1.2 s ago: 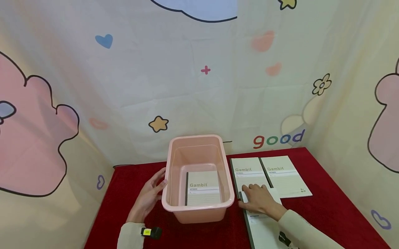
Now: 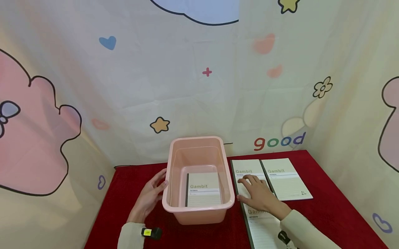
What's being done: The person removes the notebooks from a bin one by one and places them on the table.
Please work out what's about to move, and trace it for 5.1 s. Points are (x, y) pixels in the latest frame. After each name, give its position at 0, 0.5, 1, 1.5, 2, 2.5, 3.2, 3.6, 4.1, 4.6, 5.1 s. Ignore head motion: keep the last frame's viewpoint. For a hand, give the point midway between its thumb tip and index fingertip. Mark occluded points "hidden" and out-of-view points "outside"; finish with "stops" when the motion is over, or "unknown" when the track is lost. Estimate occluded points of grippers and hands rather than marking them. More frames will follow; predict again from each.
right hand: (237, 184) (233, 168) (223, 156) (209, 149) (195, 149) (189, 151) (188, 159) (189, 163) (190, 170) (190, 174) (190, 170)

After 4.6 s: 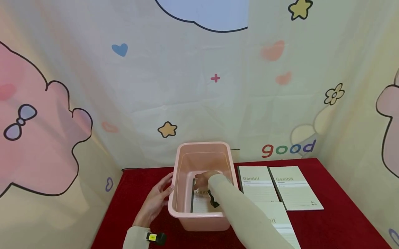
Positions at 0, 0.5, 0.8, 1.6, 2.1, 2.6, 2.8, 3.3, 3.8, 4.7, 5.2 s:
white Gambit notebook: (209, 199) (208, 196) (208, 195) (209, 189) (210, 181) (211, 170) (211, 165) (218, 161) (243, 168) (302, 200) (319, 225)
right hand: (196, 178) (196, 175) (196, 176) (193, 165) (193, 156) (194, 144) (194, 140) (198, 137) (220, 142) (270, 169) (282, 189)

